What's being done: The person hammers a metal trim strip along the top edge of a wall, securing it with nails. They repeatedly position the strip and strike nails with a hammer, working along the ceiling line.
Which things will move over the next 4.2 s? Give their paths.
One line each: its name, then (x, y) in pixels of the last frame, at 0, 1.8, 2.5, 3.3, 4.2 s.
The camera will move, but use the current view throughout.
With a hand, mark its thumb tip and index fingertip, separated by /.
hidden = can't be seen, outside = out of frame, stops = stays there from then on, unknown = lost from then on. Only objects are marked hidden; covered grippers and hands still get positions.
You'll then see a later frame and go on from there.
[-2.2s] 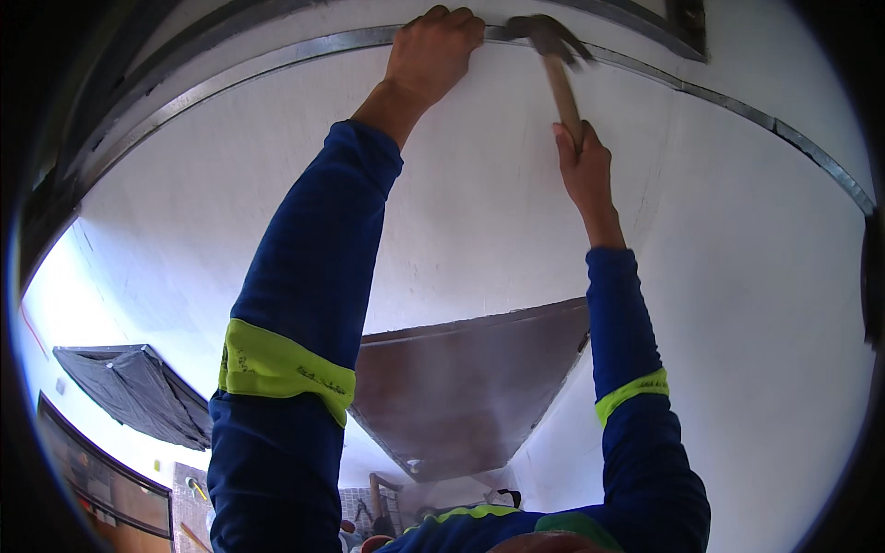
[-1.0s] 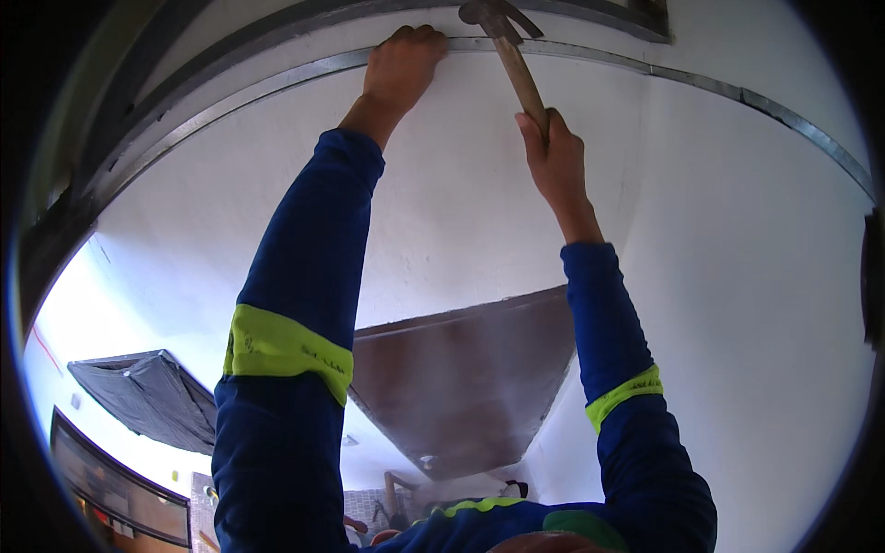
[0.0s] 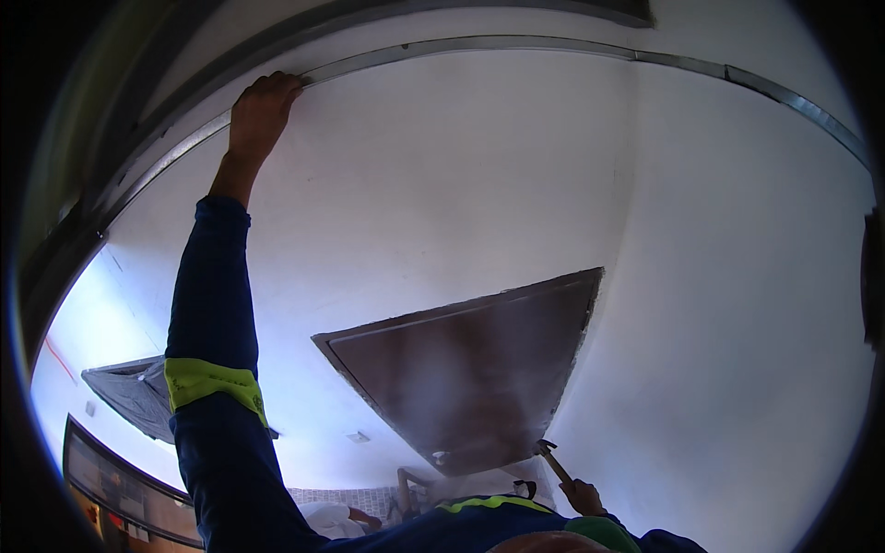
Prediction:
claw hammer with wooden handle: (557, 467) (433, 137) (419, 146) (413, 154) (263, 123)
left hand: (297, 91)/(295, 82) outside (143, 191)/(141, 179) (140, 182)/(142, 171) (137, 198)/(132, 176)
right hand: (560, 485)/(572, 492) (468, 167)/(473, 137) (457, 165)/(457, 135) (444, 176)/(447, 143) (295, 152)/(315, 129)

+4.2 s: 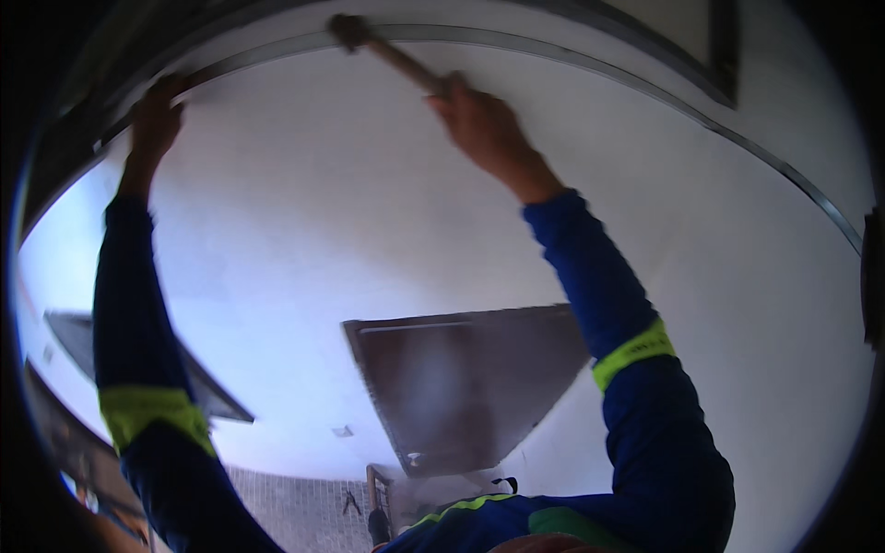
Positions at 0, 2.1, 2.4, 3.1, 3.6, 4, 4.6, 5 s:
claw hammer with wooden handle: (398, 61) hidden hidden (410, 52) (427, 38) (426, 47) (442, 41) (423, 46)
left hand: (175, 104)/(179, 75) (397, 540)/(396, 543) (310, 440)/(309, 435) (280, 42)/(284, 35) (298, 44)/(300, 41) (294, 41)/(298, 39) (300, 37)/(307, 33) (289, 29)/(292, 20)

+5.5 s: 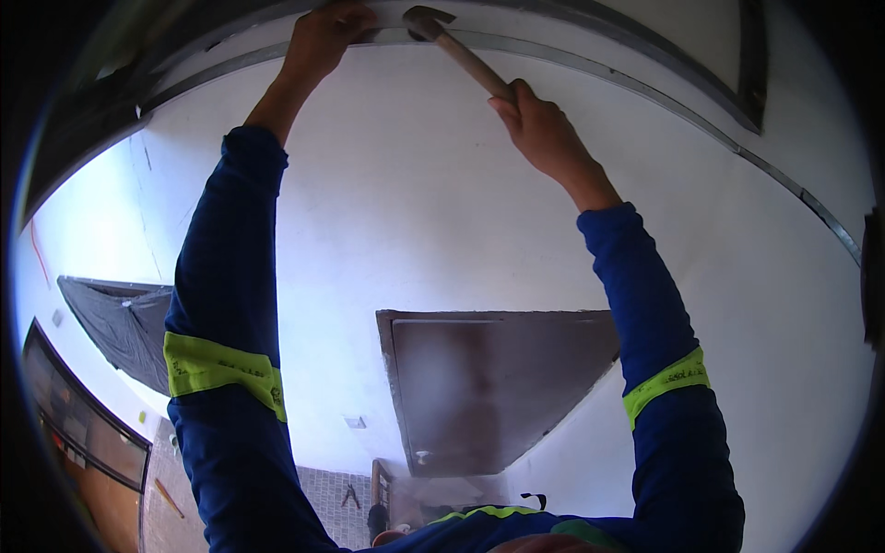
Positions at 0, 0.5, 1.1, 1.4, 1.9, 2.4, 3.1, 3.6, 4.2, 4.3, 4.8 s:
claw hammer with wooden handle: (465, 58) (464, 58) (542, 76) (546, 78) (543, 79) (546, 82) stops
left hand: (367, 21)/(366, 23) (395, 27)/(392, 24) (387, 26)/(383, 22) (418, 28)/(419, 22) (467, 32)/(472, 32) (469, 30)/(473, 32) (474, 32)/(480, 33) (475, 31)/(480, 30) stops
right hand: (495, 105)/(513, 97) (496, 101)/(514, 107) (554, 130)/(565, 127) (554, 130)/(566, 125) (557, 131)/(566, 127) (556, 135)/(563, 132) (561, 136)/(568, 135) (556, 140)/(566, 139) stops

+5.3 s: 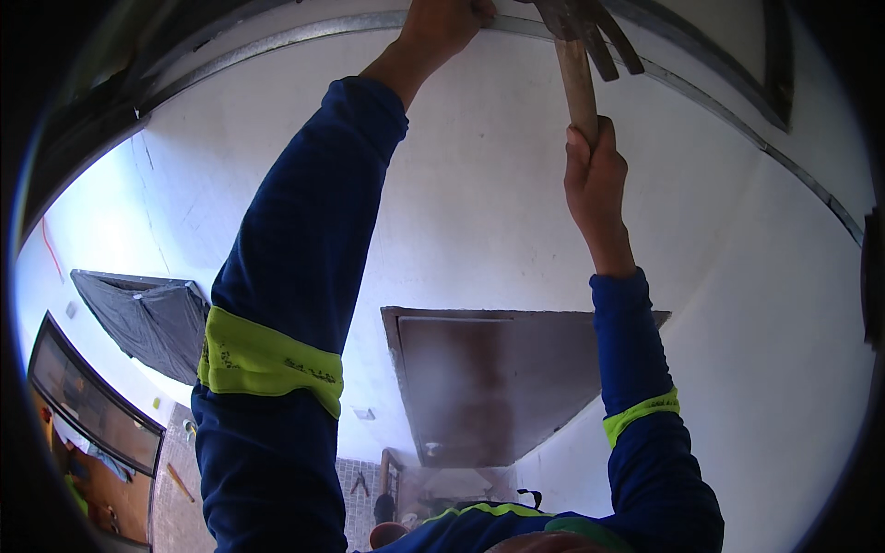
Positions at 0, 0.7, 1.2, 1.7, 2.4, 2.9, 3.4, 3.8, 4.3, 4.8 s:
claw hammer with wooden handle: (575, 66) (584, 76) (623, 74) (653, 84) (544, 63) (564, 60) (582, 65) (556, 50) (576, 50) (654, 81)
left hand: (478, 10)/(482, 10) (475, 15)/(473, 12) (435, 27)/(450, 24) stops
right hand: (565, 128)/(574, 123) (573, 150)/(572, 151) (577, 148)/(580, 140) (578, 152)/(582, 147) (539, 127)/(544, 142) (547, 129)/(548, 143) (561, 143)/(556, 150) (540, 118)/(542, 129) (552, 124)/(553, 132) (577, 145)/(564, 154)

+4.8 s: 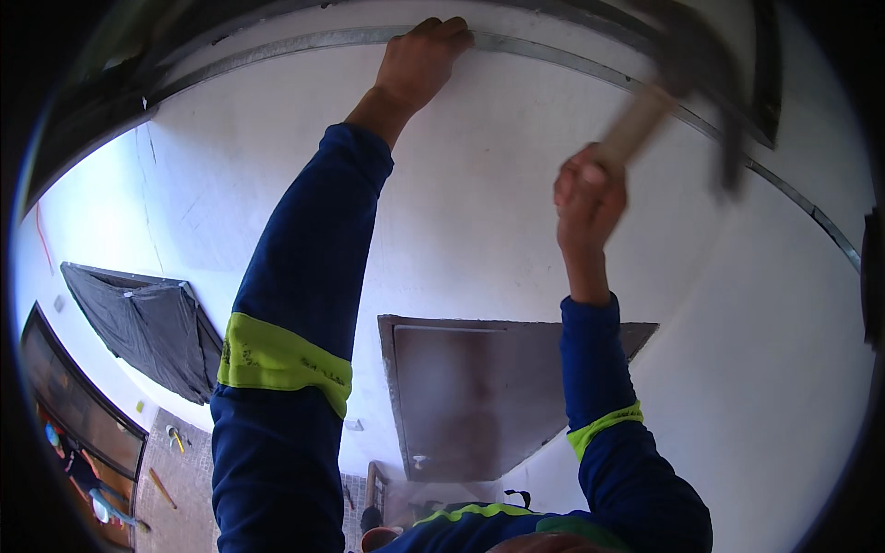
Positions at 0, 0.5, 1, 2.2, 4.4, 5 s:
claw hammer with wooden handle: (650, 105) (607, 117) (554, 85) (612, 148) (617, 140) (597, 143)
left hand: (449, 44)/(465, 40) (451, 45)/(465, 41) (450, 45)/(463, 42) outside (225, 84)/(224, 84) (230, 72)/(228, 74)
right hand: (578, 162)/(564, 170) (563, 160)/(561, 159) (539, 137)/(549, 141) (580, 187)/(563, 192) (595, 174)/(582, 182) (581, 179)/(572, 185)

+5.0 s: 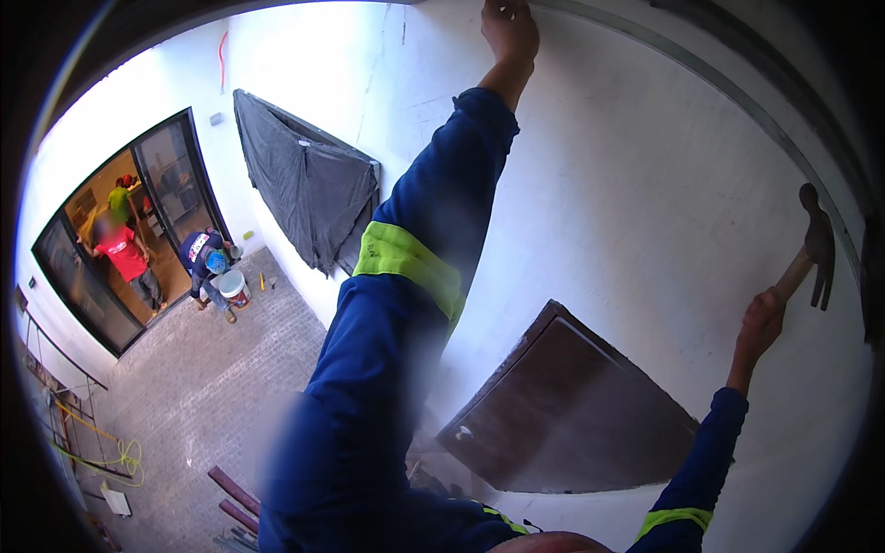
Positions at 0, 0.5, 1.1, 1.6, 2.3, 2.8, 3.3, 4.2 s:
claw hammer with wooden handle: (798, 268) (796, 265) (731, 100) (721, 96) (702, 86) hidden hidden (696, 80)
left hand: (518, 5)/(515, 6) outside outside (549, 2)/outside outside unknown
right hand: (772, 292)/(762, 292) (765, 292)/(761, 289) (735, 158)/(745, 163) (728, 145)/(739, 140) (717, 143)/(728, 124) unknown

